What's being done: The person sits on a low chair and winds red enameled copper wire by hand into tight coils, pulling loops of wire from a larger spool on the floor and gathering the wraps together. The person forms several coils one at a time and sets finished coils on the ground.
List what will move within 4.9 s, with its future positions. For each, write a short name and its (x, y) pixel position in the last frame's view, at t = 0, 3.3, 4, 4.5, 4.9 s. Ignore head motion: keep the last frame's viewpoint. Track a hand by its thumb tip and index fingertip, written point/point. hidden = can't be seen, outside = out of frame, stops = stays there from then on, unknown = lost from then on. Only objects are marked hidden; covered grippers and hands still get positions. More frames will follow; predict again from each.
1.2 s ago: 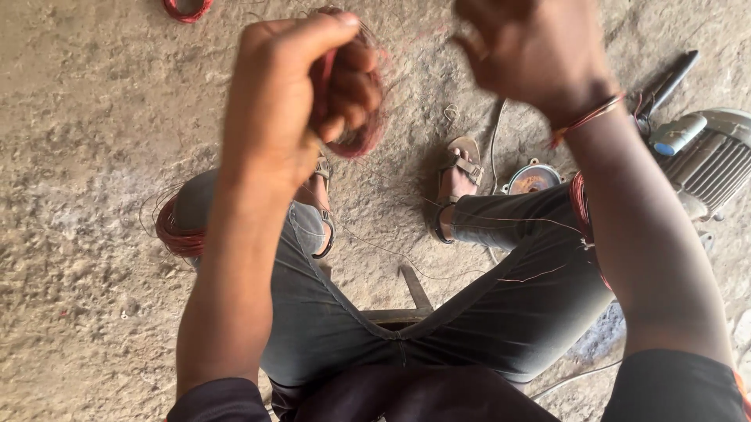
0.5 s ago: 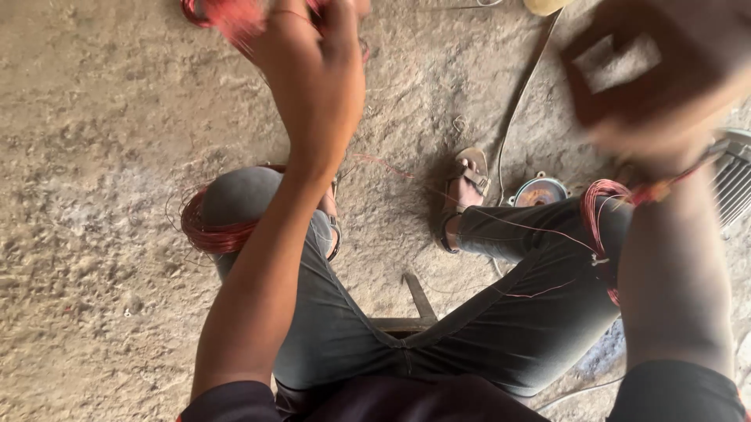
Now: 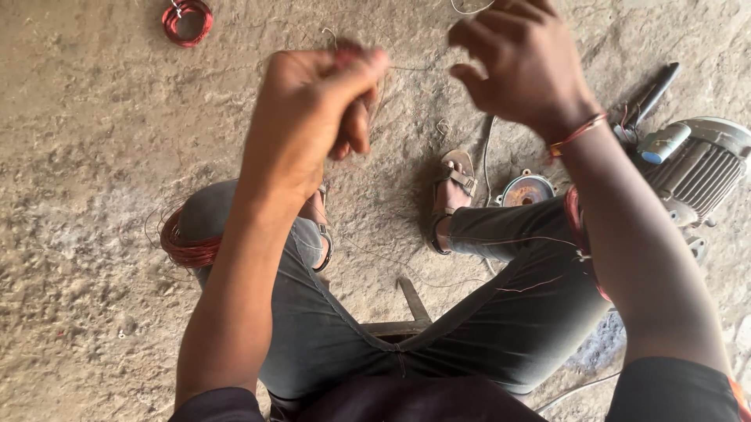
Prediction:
red copper wire coil: (350, 94) (373, 26) (406, 36) (391, 42) (372, 56)
left hand: (372, 55)/(367, 102) outside/(348, 19) (433, 40)/(439, 44) (416, 44)/(421, 56) (370, 17)/(380, 51)
right hand: (446, 70)/(459, 57) (460, 76)/(475, 80) (530, 21)/(520, 29) unknown

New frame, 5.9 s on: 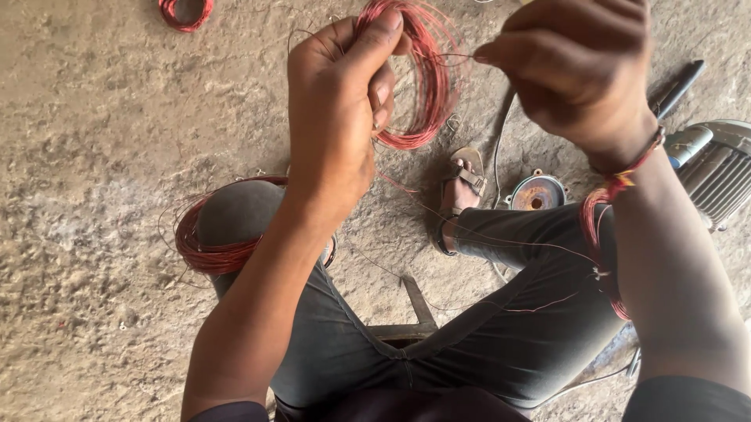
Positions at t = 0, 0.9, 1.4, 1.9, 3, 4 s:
red copper wire coil: (405, 73) (381, 61) (393, 69) (419, 79) (363, 44) (361, 53)
left hand: (388, 18)/(403, 45) outside/(268, 45) (274, 2)/(305, 60) (362, 29)/(387, 56) outside/(359, 26) (329, 7)/(359, 37)
right hand: (506, 43)/(496, 58) (490, 62)/(492, 66) (501, 54)/(499, 53) (558, 30)/(548, 33) (530, 62)/(533, 43) (508, 43)/(512, 17)

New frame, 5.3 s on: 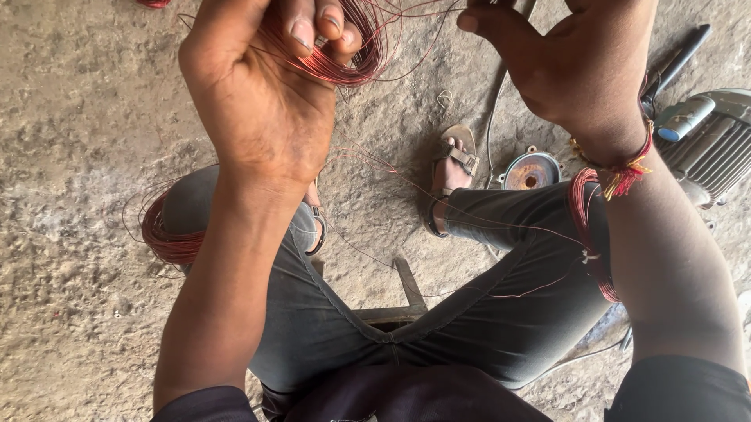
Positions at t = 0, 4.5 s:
red copper wire coil: (329, 33) (247, 52)
left hand: outside/(273, 24) outside

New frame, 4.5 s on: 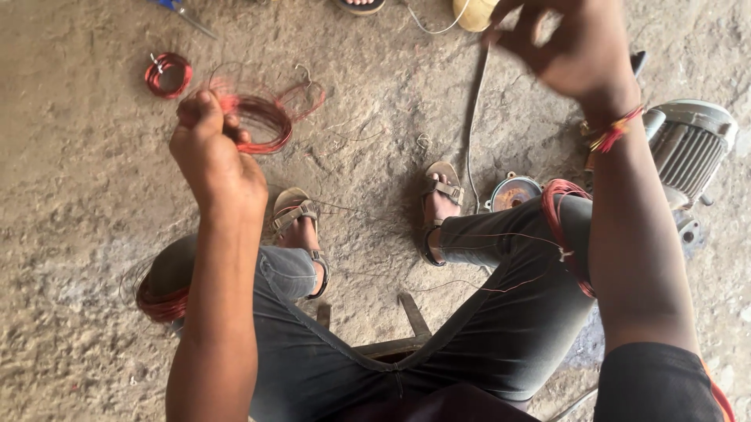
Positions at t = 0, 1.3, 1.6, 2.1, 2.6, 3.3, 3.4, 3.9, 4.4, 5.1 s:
red copper wire coil: (244, 122) (243, 123) (242, 121) (236, 121) (208, 122) (208, 117) (206, 117) (208, 121) (218, 120) (218, 122)
left hand: (197, 73)/(207, 83) (223, 93)/(231, 94) (218, 77)/(228, 87) (202, 75)/(213, 84) (156, 78)/(161, 79) (153, 90)/(160, 100) (152, 91)/(159, 100) (153, 91)/(153, 92) (170, 86)/(171, 90) (177, 92)/(182, 95)

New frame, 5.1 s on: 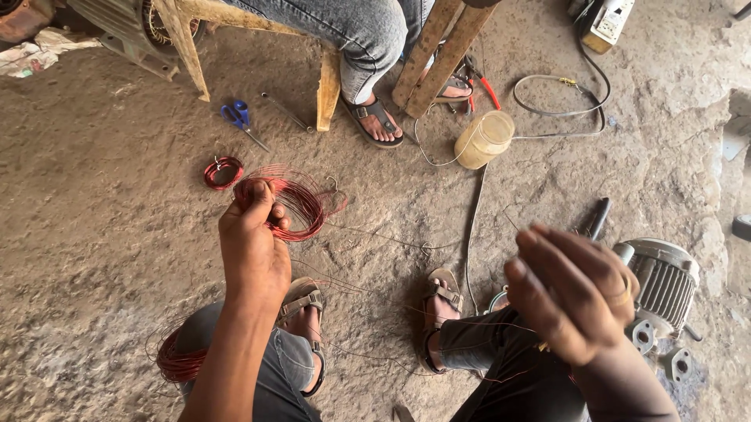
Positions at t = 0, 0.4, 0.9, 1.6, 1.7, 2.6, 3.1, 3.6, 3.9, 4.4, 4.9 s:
red copper wire coil: (285, 209) (286, 210) (337, 221) (347, 203) (320, 185) (367, 178) (409, 224) (244, 176) (350, 242) (337, 210) (253, 181)
left hand: (263, 185)/(267, 187) (267, 186)/(270, 191) (351, 201)/(353, 211) (349, 187)/(353, 186) (337, 175)/(344, 170) (367, 155)/(376, 152) (399, 179)/(410, 204) (291, 151)/(301, 149) (363, 208)/(367, 224) (355, 202)/(363, 202) (309, 158)/(314, 161)
right hand: (507, 253)/(503, 252) (524, 182)/(503, 182) (418, 226)/(412, 183) (407, 204)/(392, 188) (384, 220)/(392, 214) unknown

